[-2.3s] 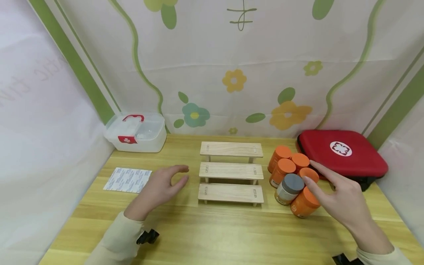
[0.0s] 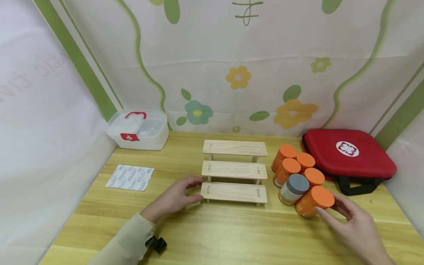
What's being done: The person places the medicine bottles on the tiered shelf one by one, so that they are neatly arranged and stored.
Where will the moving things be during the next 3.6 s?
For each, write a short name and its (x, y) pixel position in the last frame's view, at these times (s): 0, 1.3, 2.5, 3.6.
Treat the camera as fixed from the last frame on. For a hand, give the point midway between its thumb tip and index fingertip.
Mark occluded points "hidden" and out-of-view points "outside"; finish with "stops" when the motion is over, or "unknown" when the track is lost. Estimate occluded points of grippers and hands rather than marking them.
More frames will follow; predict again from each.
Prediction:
orange medicine bottle: (314, 202) (320, 186) (275, 157) (245, 144)
right hand: (323, 202) (335, 192) (286, 160) (252, 144)

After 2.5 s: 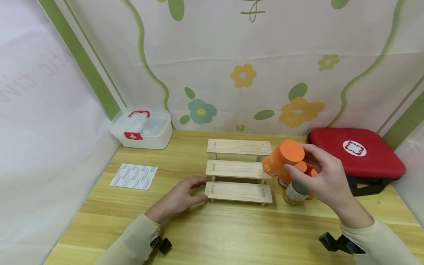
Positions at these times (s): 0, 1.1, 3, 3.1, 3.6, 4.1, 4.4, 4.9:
orange medicine bottle: (283, 158) (252, 144) (220, 134) stops
right hand: (292, 160) (257, 144) (221, 129) (220, 128) (218, 128) (226, 131) (240, 137) (270, 148)

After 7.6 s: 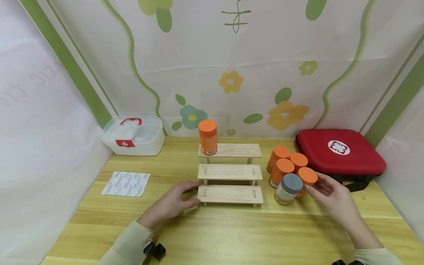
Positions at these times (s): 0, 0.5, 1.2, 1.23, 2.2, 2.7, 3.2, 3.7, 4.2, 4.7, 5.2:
orange medicine bottle: (306, 180) (307, 179) (317, 175) (317, 175) (310, 157) (295, 147) (282, 140) (270, 137) (262, 137) (254, 136) (252, 136)
right hand: (309, 181) (310, 181) (326, 176) (326, 176) (322, 158) (307, 148) (292, 140) (279, 136) (269, 134) (259, 133) (256, 131)

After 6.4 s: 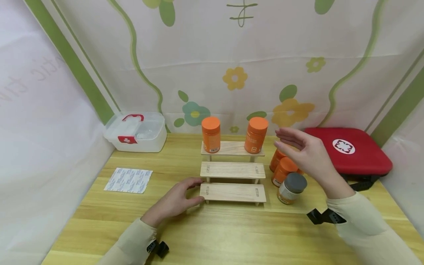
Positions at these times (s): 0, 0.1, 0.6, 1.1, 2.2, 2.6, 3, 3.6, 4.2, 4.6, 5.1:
gray-capped medicine bottle: (291, 188) (291, 188) (291, 188) (291, 188) (292, 189) (292, 188) (291, 189) (292, 189) (292, 189) (289, 185) (279, 177)
right hand: (278, 138) (279, 141) (293, 155) (304, 169) (301, 187) (299, 187) (299, 187) (300, 188) (302, 190) (299, 188) (288, 180)

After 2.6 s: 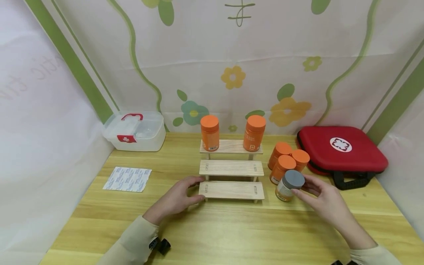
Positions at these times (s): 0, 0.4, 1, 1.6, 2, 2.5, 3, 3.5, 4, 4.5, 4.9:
gray-capped medicine bottle: (290, 185) (289, 186) (290, 186) (290, 186) (287, 182) (277, 173) (262, 168) (252, 162) (240, 157) (228, 156) (221, 156)
right hand: (297, 184) (297, 185) (298, 185) (300, 187) (297, 184) (286, 177) (271, 171) (262, 163) (248, 158) (235, 156) (226, 155)

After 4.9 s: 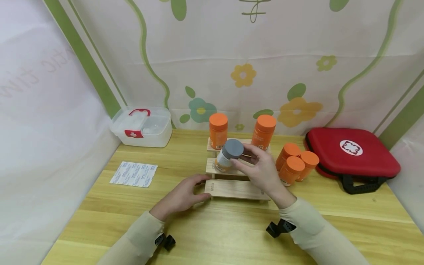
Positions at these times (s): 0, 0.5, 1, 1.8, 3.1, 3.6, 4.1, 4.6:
gray-capped medicine bottle: (229, 155) (223, 154) (219, 154) stops
right hand: (234, 155) (227, 151) (221, 151) (226, 155) (282, 168) (297, 174) (303, 181) (306, 176)

